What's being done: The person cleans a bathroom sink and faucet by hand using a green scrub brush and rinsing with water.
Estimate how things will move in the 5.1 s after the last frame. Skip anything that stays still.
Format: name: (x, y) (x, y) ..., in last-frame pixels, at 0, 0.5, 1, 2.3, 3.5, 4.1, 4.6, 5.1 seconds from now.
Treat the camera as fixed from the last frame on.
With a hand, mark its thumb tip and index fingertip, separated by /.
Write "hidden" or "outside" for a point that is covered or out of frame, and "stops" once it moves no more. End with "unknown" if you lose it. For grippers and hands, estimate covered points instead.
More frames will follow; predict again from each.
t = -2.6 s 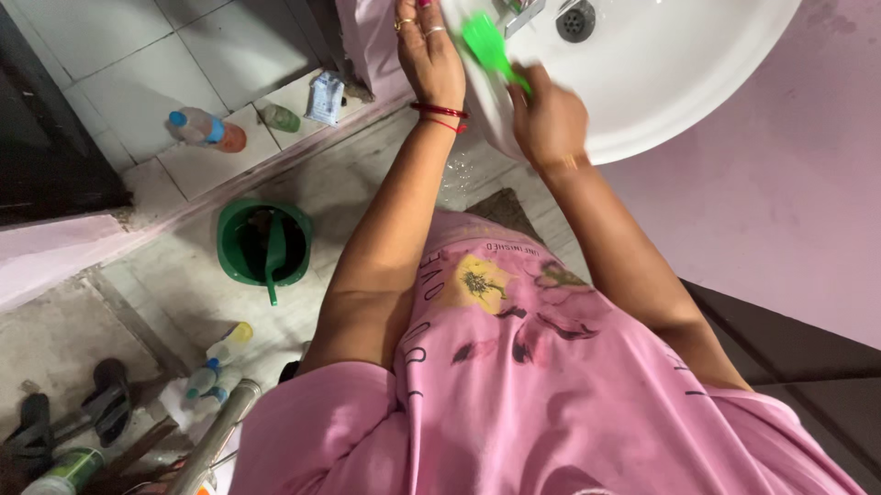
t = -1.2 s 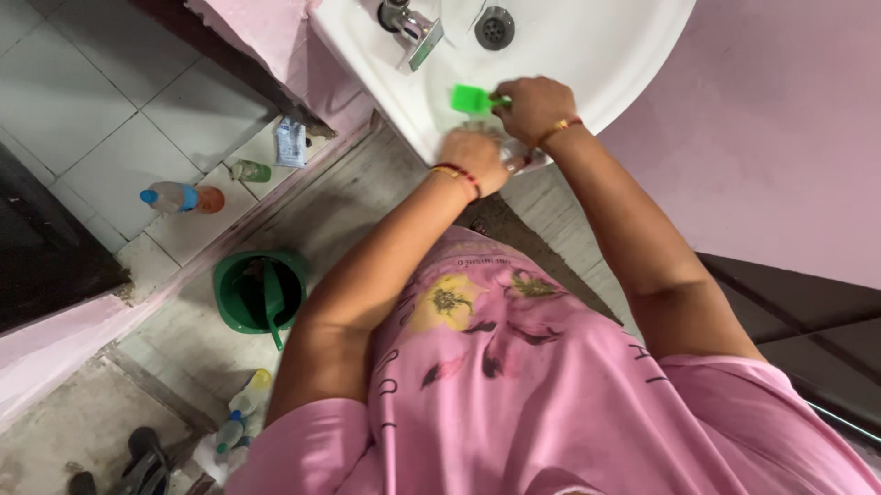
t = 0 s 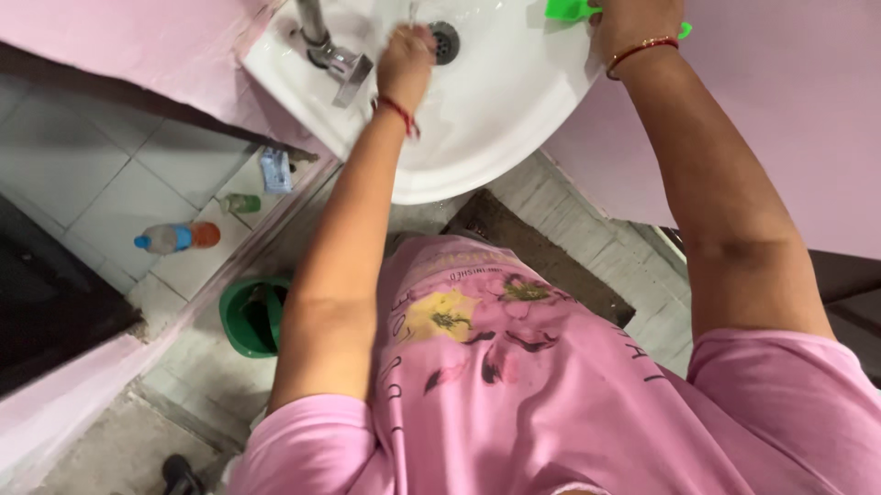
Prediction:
green scrub brush: (599, 14) (612, 94) (521, 180) (429, 123) (396, 102) (444, 157) (453, 155) (452, 159)
left hand: (416, 31)/(428, 32) (428, 131)/(420, 112) (390, 127)/(382, 122) (372, 120)/(374, 112) (390, 120)/(390, 101) (435, 168)/(438, 147) (455, 160)/(461, 154) (432, 165)/(434, 157)
right hand: (589, 29)/(588, 14) (615, 107)/(620, 96) (525, 128)/(519, 127) (453, 135)/(425, 112) (457, 83)/(461, 81) (461, 91)/(463, 92) (475, 92)/(475, 80) (464, 164)/(455, 165)

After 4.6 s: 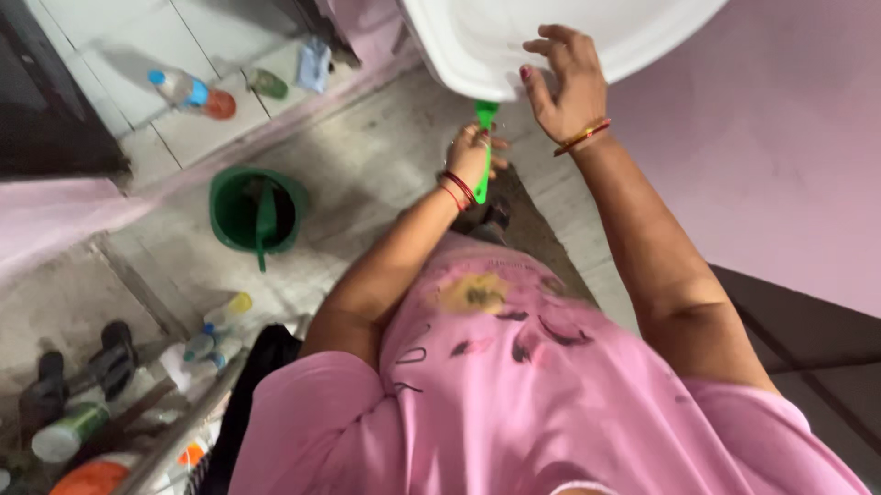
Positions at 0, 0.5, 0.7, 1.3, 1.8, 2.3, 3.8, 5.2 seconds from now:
green scrub brush: (485, 132) (490, 136) (581, 81) (617, 67) outside (495, 29) (534, 135) (469, 122)
left hand: (485, 138)/(492, 133) (463, 136)/(467, 129) (466, 118)/(464, 108) (550, 52)/(538, 31) (535, 49)/(524, 58) (460, 51)/(452, 65) (465, 62)/(456, 68) (446, 28)/(440, 36)
right hand: (537, 72)/(540, 59) (495, 144)/(485, 143) (570, 95)/(560, 94) (618, 73)/(610, 64) outside (528, 31)/(513, 20) (552, 120)/(537, 126) (481, 136)/(465, 133)

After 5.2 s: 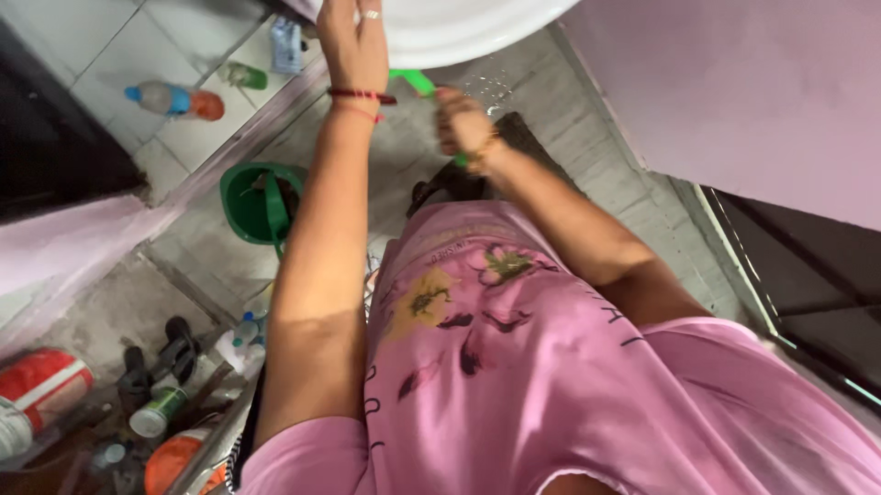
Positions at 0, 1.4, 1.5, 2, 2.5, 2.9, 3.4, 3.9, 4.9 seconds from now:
green scrub brush: (425, 89) outside outside outside outside outside outside outside outside
left hand: outside/(369, 2) (310, 75)/(312, 69) (321, 40)/(324, 31) outside outside outside outside outside outside
right hand: (448, 98)/(431, 97) outside outside outside outside outside outside outside outside

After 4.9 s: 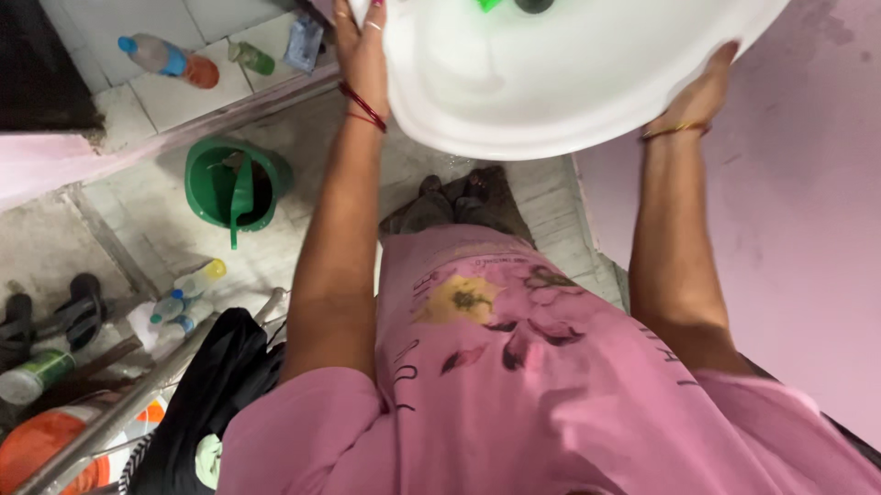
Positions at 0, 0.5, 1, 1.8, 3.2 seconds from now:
left hand: (380, 6)/outside (445, 118)/(447, 117) (489, 64)/(472, 35) (497, 117)/(476, 97) (433, 26)/outside
right hand: (723, 46)/(706, 30) (493, 135)/(474, 156) outside outside outside

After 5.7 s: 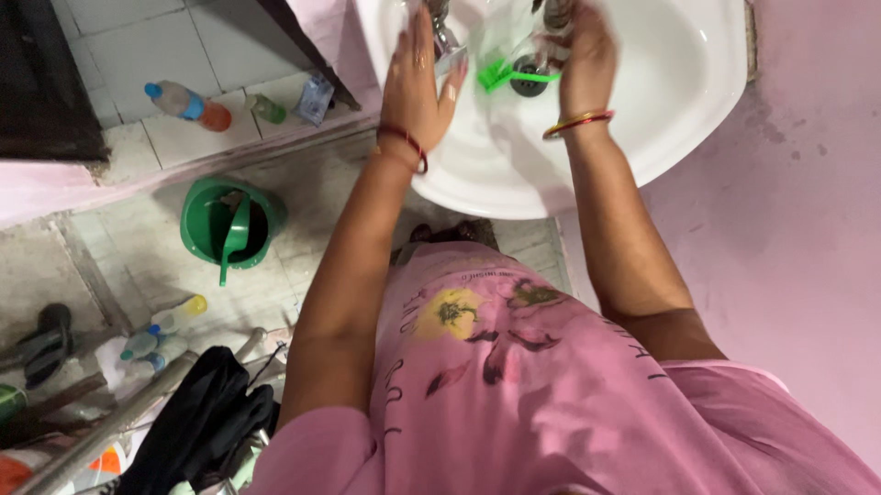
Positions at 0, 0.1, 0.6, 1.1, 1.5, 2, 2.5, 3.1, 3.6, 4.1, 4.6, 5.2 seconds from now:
green scrub brush: (526, 76) (526, 76) (525, 54) outside outside outside outside (553, 69) (550, 67) (522, 79) outside (722, 27)
left hand: (459, 61)/(429, 13) (465, 84)/(427, 20) (456, 87)/(438, 32) (461, 92)/(440, 34) (460, 91)/(440, 35) (459, 92)/(441, 34) (456, 89)/(438, 34) (454, 92)/(435, 35) (454, 89)/(439, 34) (459, 86)/(440, 32) (461, 88)/(444, 29) (459, 91)/(442, 37)
right hand: (562, 26)/(548, 30) (537, 55)/(530, 46) (518, 59)/(515, 55) outside outside outside (613, 14)/(616, 12) (550, 79)/(552, 60) (545, 95)/(546, 85) (529, 97)/(527, 83) (588, 13)/(592, 5) (720, 41)/(725, 36)

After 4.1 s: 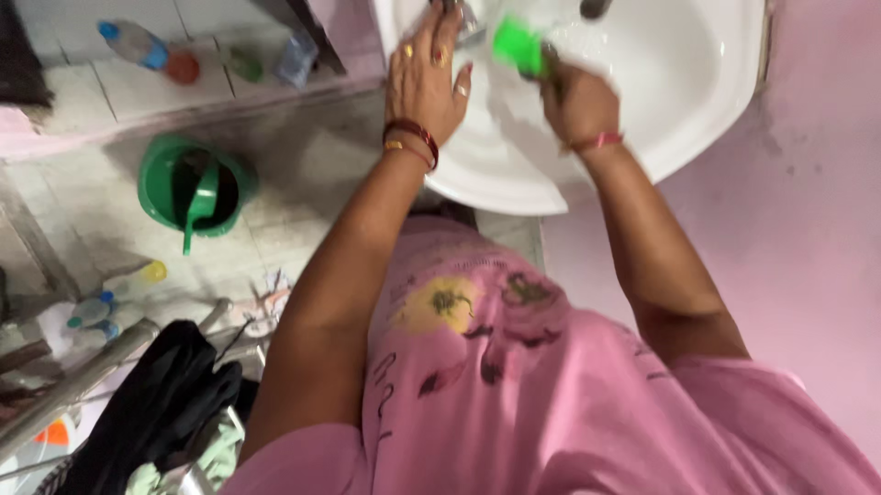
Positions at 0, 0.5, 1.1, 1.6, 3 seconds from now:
green scrub brush: (534, 58) outside (733, 19) (726, 125) (499, 64)
right hand: (535, 78)/(534, 62) outside (731, 30)/(736, 26) (733, 127)/(727, 139) (525, 83)/(527, 62)

